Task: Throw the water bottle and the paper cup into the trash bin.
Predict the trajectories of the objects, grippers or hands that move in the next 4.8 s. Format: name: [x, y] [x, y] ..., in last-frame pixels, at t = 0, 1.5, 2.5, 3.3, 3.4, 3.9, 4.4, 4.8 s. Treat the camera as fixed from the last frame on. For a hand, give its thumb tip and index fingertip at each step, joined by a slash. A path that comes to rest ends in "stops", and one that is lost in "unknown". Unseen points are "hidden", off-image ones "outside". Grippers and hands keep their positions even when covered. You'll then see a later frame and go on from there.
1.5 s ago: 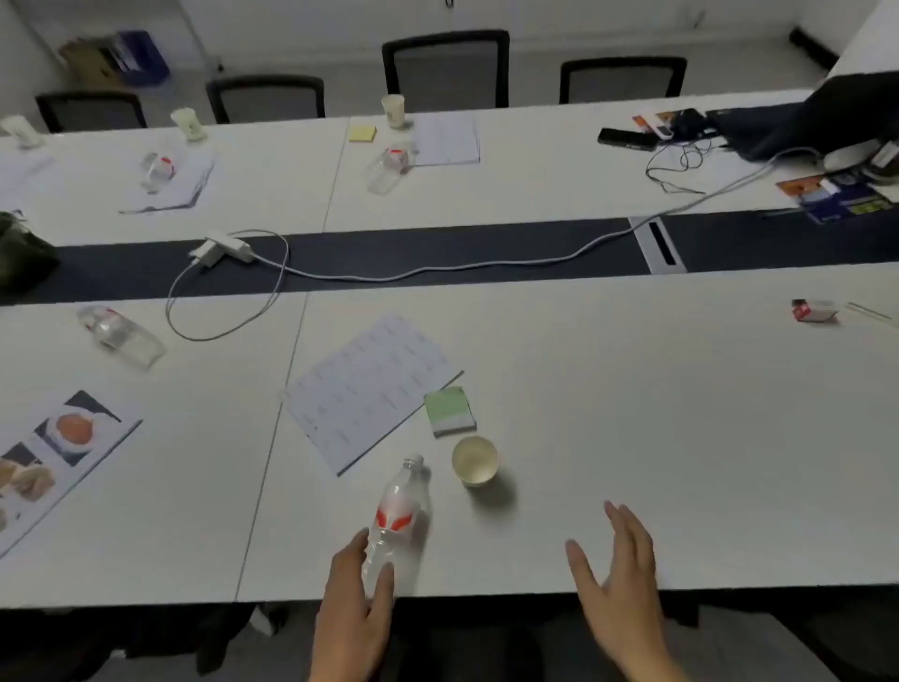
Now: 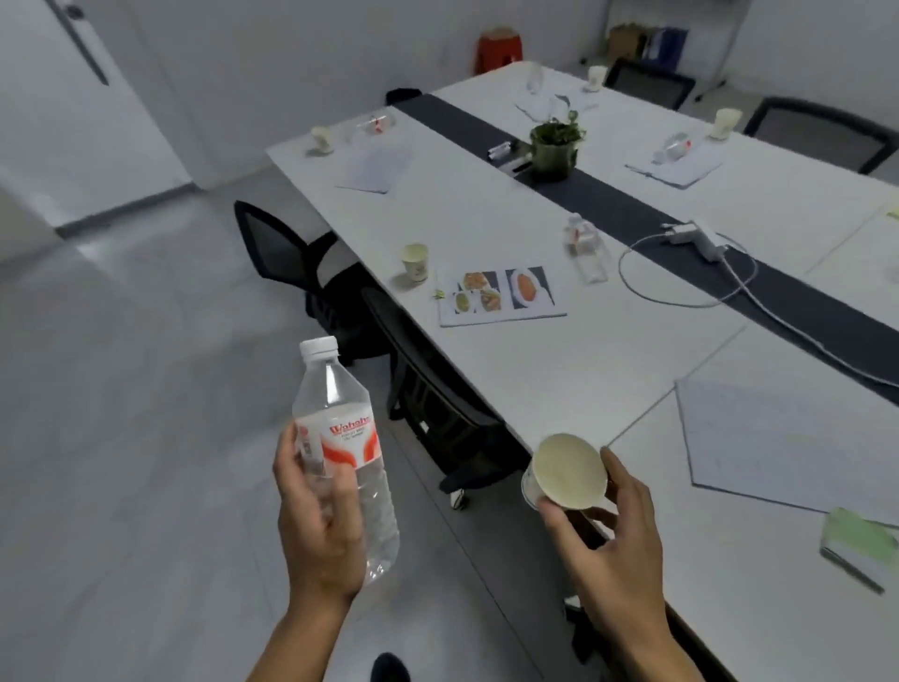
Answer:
clear water bottle with red label: [344, 457] outside outside outside outside outside [386, 45] [391, 82]
white paper cup: [565, 474] [119, 112] [232, 11] outside outside outside [402, 62] [403, 96]
left hand: [347, 466]/[298, 419] [5, 108]/outside [175, 1]/outside outside outside outside [388, 51]/[385, 53] [394, 90]/[388, 91]
right hand: [543, 511]/[599, 445] [102, 113]/[126, 98] [219, 9]/outside outside outside outside [397, 56]/[408, 58] [399, 93]/[410, 92]

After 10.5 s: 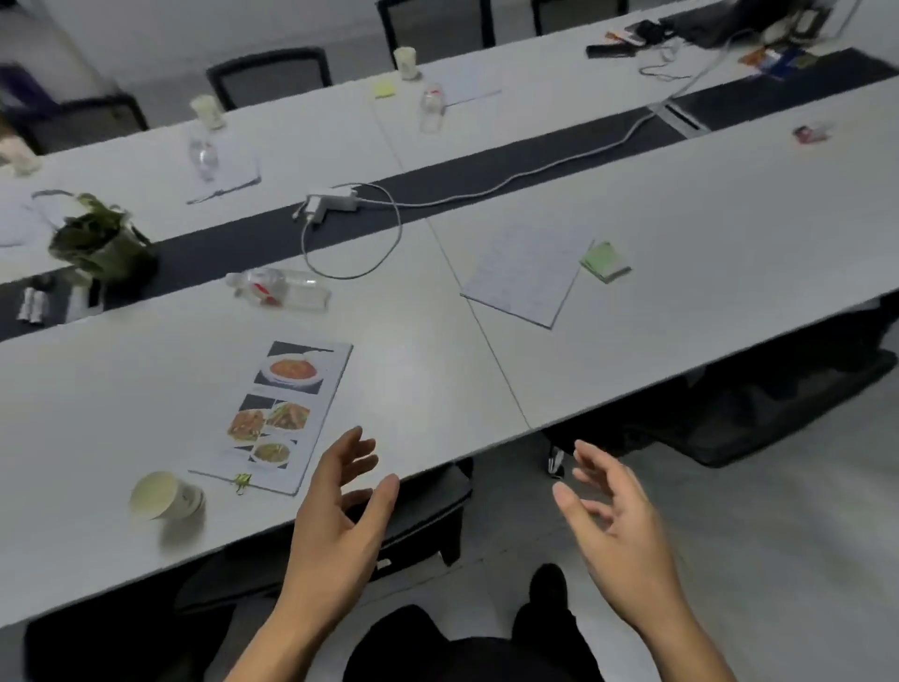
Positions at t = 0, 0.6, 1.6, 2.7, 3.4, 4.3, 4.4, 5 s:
clear water bottle with red label: [281, 290] [281, 290] [258, 282] outside outside outside outside outside
white paper cup: [166, 498] [166, 498] [154, 491] outside hidden hidden hidden outside
left hand: [388, 473]/[362, 421] [195, 492]/[148, 475] [178, 469]/[133, 471] outside unknown
right hand: [560, 488]/[572, 443] [338, 398]/[333, 360] [271, 299]/[278, 263] outside unknown

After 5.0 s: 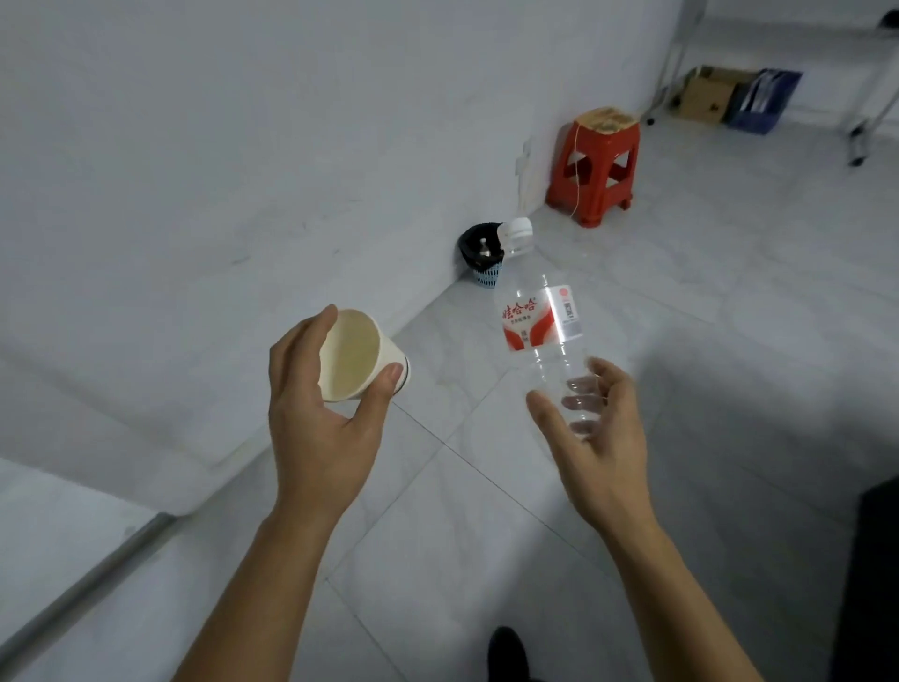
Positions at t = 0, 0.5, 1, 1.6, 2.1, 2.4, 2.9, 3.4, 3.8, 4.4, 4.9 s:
clear water bottle with red label: [548, 332] [476, 173] [526, 130] [507, 199] [498, 250] [498, 250] [498, 250] [498, 250] hidden hidden hidden
white paper cup: [360, 357] [363, 145] [455, 98] [475, 176] [477, 237] [486, 244] [486, 244] [486, 244] hidden hidden hidden
left hand: [397, 370]/[337, 310] [381, 153]/[356, 132] [463, 109]/[452, 88] [479, 184]/[473, 173] [481, 244]/[471, 238] [476, 234]/[472, 234] [497, 88]/[494, 86] [502, 21]/[506, 12] [505, 84]/[517, 69] [472, 179]/[492, 169] [499, 306]/[536, 308]
right hand: [539, 398]/[589, 354] [455, 172]/[488, 163] [509, 112]/[532, 117] [506, 180]/[519, 184] [494, 242]/[509, 242] [500, 232]/[504, 238] [537, 79]/[546, 82] [554, 22]/[571, 23] [512, 104]/[528, 104] [394, 227]/[395, 242] [385, 386]/[380, 411]

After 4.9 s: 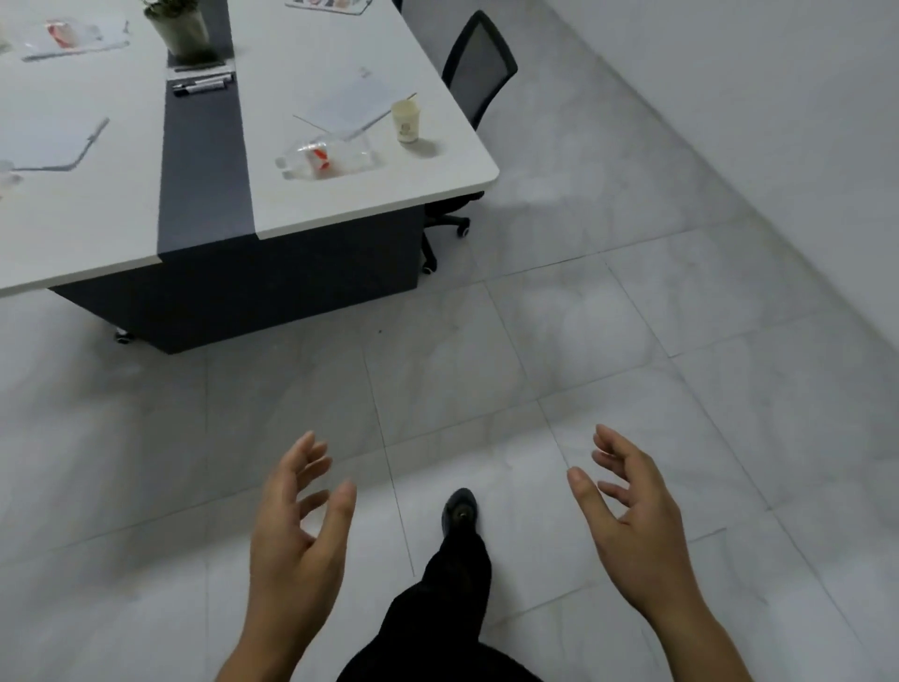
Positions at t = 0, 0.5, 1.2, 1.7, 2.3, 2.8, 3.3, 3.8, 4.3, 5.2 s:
clear water bottle with red label: [329, 157] [329, 157] [329, 157] [327, 156] [297, 101] [430, 203] [500, 562] outside hidden outside
white paper cup: [406, 120] [406, 120] [406, 120] [406, 120] [399, 54] [464, 110] [372, 304] [61, 579] outside outside
left hand: [351, 486]/[318, 431] [478, 147]/[459, 114] [412, 123]/[391, 109] [339, 114]/[304, 153] [320, 69]/[264, 75] [458, 175]/[423, 164] [493, 461]/[542, 627] outside unknown
right hand: [576, 471]/[596, 427] [630, 178]/[647, 155] [484, 88]/[477, 76] [395, 111]/[411, 83] [389, 52]/[396, 26] [479, 129]/[446, 83] [406, 323]/[332, 292] [123, 587]/outside outside outside

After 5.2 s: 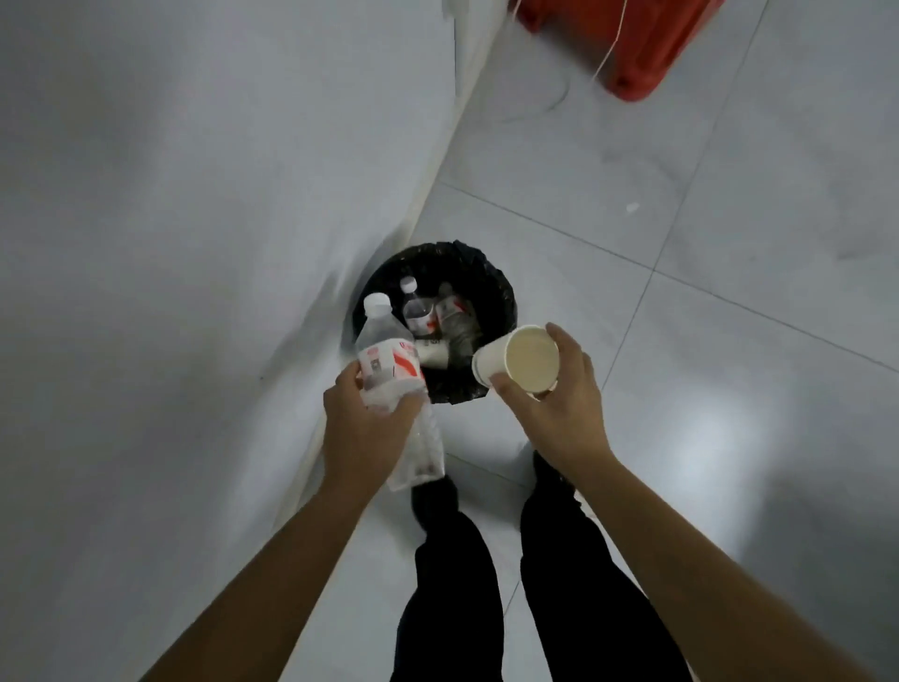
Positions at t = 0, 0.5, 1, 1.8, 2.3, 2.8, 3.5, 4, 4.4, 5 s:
clear water bottle with red label: [398, 391] [433, 363] [433, 363] hidden hidden hidden hidden hidden hidden hidden
white paper cup: [518, 360] [459, 315] [459, 315] hidden hidden hidden hidden hidden hidden hidden
left hand: [421, 388]/[371, 359] [419, 355]/[405, 350] [431, 453]/[397, 408] unknown
right hand: [496, 376]/[551, 322] [469, 357]/[489, 310] [589, 398]/[597, 366] unknown

